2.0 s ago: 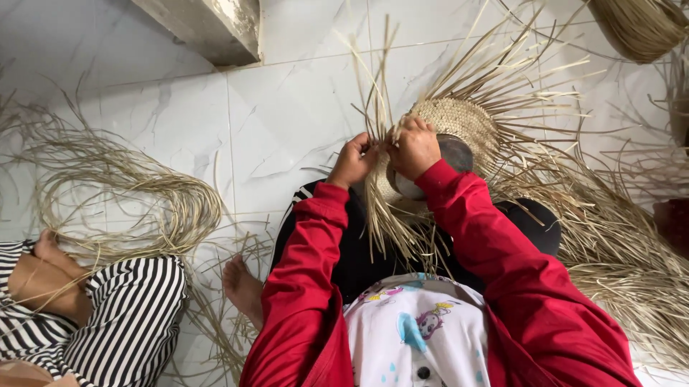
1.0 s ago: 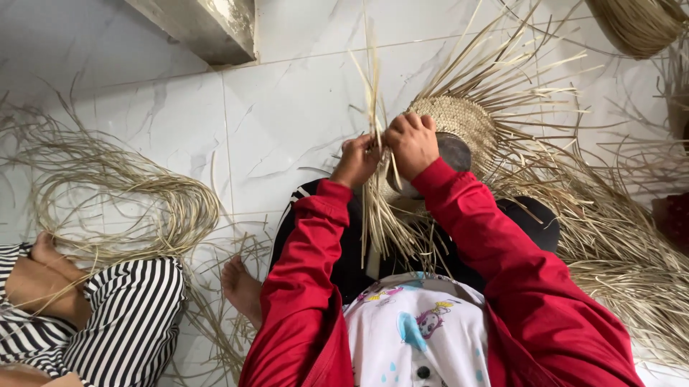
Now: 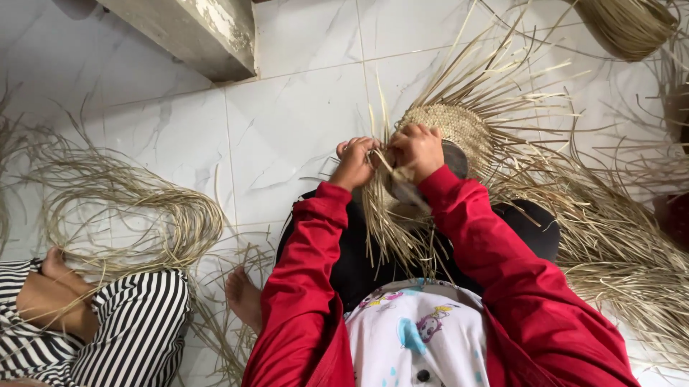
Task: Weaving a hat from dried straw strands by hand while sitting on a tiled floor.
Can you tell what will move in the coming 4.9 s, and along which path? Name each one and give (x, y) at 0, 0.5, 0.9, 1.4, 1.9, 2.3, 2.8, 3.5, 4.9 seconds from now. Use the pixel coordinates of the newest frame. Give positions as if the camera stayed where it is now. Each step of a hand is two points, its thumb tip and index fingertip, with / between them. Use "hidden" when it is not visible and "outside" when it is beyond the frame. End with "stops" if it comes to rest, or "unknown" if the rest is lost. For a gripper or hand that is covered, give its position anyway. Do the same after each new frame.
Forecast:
left hand: (384, 155)/(383, 149) (386, 157)/(380, 156) (388, 152)/(384, 152) (390, 143)/(371, 155) (393, 158)/(384, 148) (371, 155)/(358, 145) (363, 152)/(360, 154) (362, 155)/(365, 152) (363, 156)/(354, 154)
right hand: (392, 152)/(393, 151) (391, 140)/(394, 134) (390, 164)/(394, 164) (361, 211)/(367, 205) (389, 151)/(389, 152) (342, 205)/(338, 212) (374, 131)/(369, 129) (368, 145)/(370, 145) (376, 145)/(378, 148)

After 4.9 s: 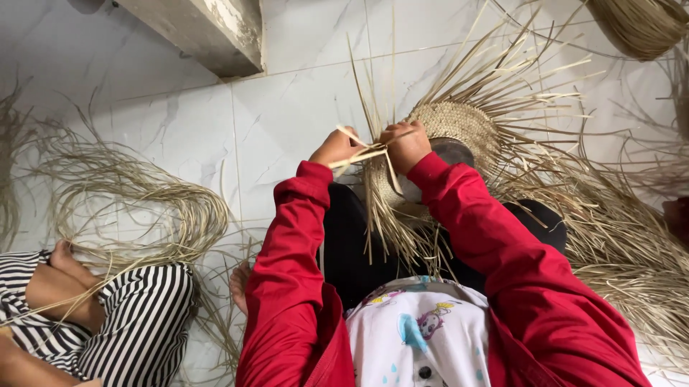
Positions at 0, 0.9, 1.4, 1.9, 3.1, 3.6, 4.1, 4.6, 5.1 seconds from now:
left hand: (369, 154)/(360, 151) (377, 148)/(375, 145) (382, 150)/(379, 149) (386, 152)/(382, 154) (390, 148)/(385, 149) (394, 149)/(382, 152) (389, 150)/(385, 150) (393, 150)/(389, 153) (397, 155)/(388, 147)
right hand: (381, 142)/(383, 146) (376, 156)/(385, 159) (383, 148)/(389, 147) (391, 137)/(396, 134) (395, 142)/(401, 138) (397, 136)/(397, 131) (399, 150)/(400, 144) (396, 138)/(398, 138) (396, 141)/(397, 138)

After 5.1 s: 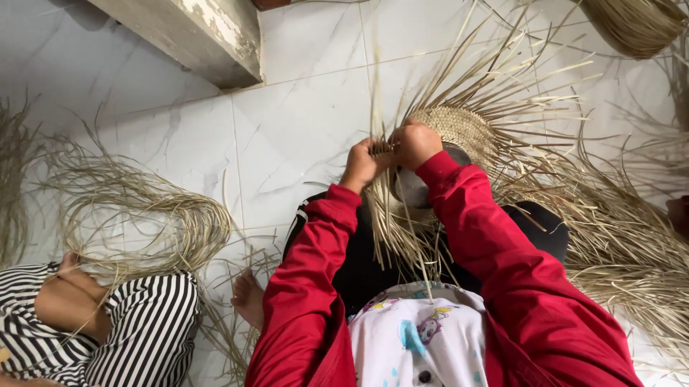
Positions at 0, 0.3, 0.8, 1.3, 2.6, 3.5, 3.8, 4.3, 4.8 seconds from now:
left hand: (396, 159)/(388, 151) (392, 154)/(388, 150) (395, 151)/(373, 155) (396, 151)/(380, 153) (368, 152)/(367, 155) (372, 152)/(370, 152) (375, 156)/(372, 145) (378, 153)/(377, 153) (381, 153)/(381, 154)
right hand: (395, 146)/(396, 142) (396, 144)/(397, 143) (376, 180)/(377, 181) (359, 206)/(360, 203) (381, 158)/(381, 160) (378, 148)/(378, 154) (375, 140)/(383, 139) (378, 159)/(380, 161) (384, 152)/(387, 152)

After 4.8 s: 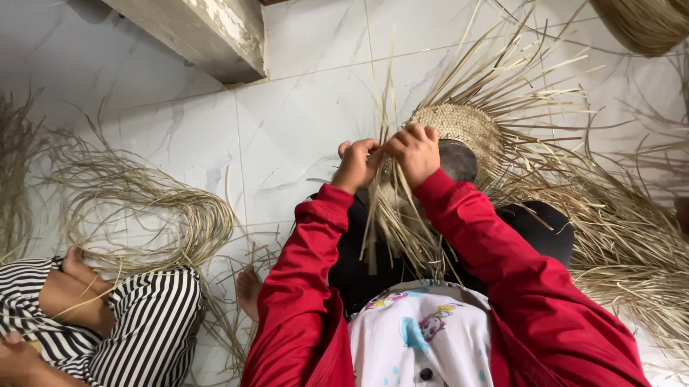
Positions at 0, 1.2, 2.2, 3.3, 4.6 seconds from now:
left hand: (384, 150)/(384, 151) (390, 150)/(384, 154) (398, 148)/(388, 145) (288, 158)/(299, 159) (313, 150)/(318, 154)
right hand: (387, 149)/(389, 149) (399, 159)/(403, 159) (369, 198)/(369, 174) (641, 232)/(641, 229) (584, 312)/(584, 322)

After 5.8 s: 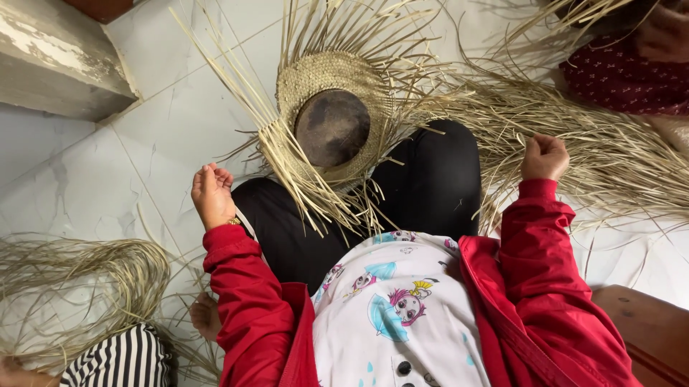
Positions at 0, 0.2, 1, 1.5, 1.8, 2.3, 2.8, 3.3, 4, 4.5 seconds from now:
single long straw strand: hidden hidden hidden (551, 110) (484, 119) (372, 170) (373, 165) (324, 148) (273, 131) (269, 139)
left hand: (205, 166)/(211, 166) (203, 166)/(209, 166) (206, 164)/(211, 165) (203, 167)/(208, 168) (288, 198)/(313, 206) (344, 226)/(347, 234) (328, 251)/(302, 275) (211, 174)/(205, 182) (200, 143)/(197, 144) (261, 142)/(259, 141)
right hand: (531, 142)/(534, 138) (541, 145)/(546, 143) (558, 116)/(550, 105) (552, 111)/(550, 109) (479, 106)/(472, 116) (342, 253)/(330, 229) (385, 156)/(390, 152) unknown

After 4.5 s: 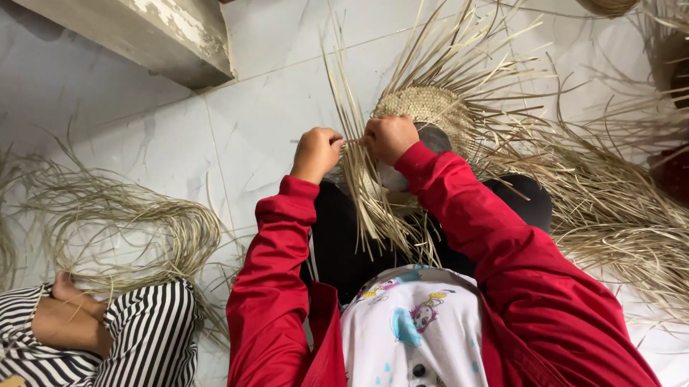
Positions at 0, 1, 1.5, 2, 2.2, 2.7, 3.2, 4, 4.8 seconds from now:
left hand: (342, 144)/(341, 141) (347, 145)/(347, 148) (346, 142)/(345, 147) (347, 143)/(344, 141) (351, 147)/(348, 141) (348, 140)/(349, 143) (350, 139)/(350, 141) (355, 135)/(350, 141) (359, 136)/(352, 143)
right hand: (364, 139)/(372, 139) (367, 156)/(357, 151) (345, 144)/(347, 144) (352, 144)/(353, 146) (353, 133)/(354, 130) (354, 140)/(360, 139) (354, 138)/(362, 134) (362, 138)/(367, 136) (367, 144)/(372, 143)

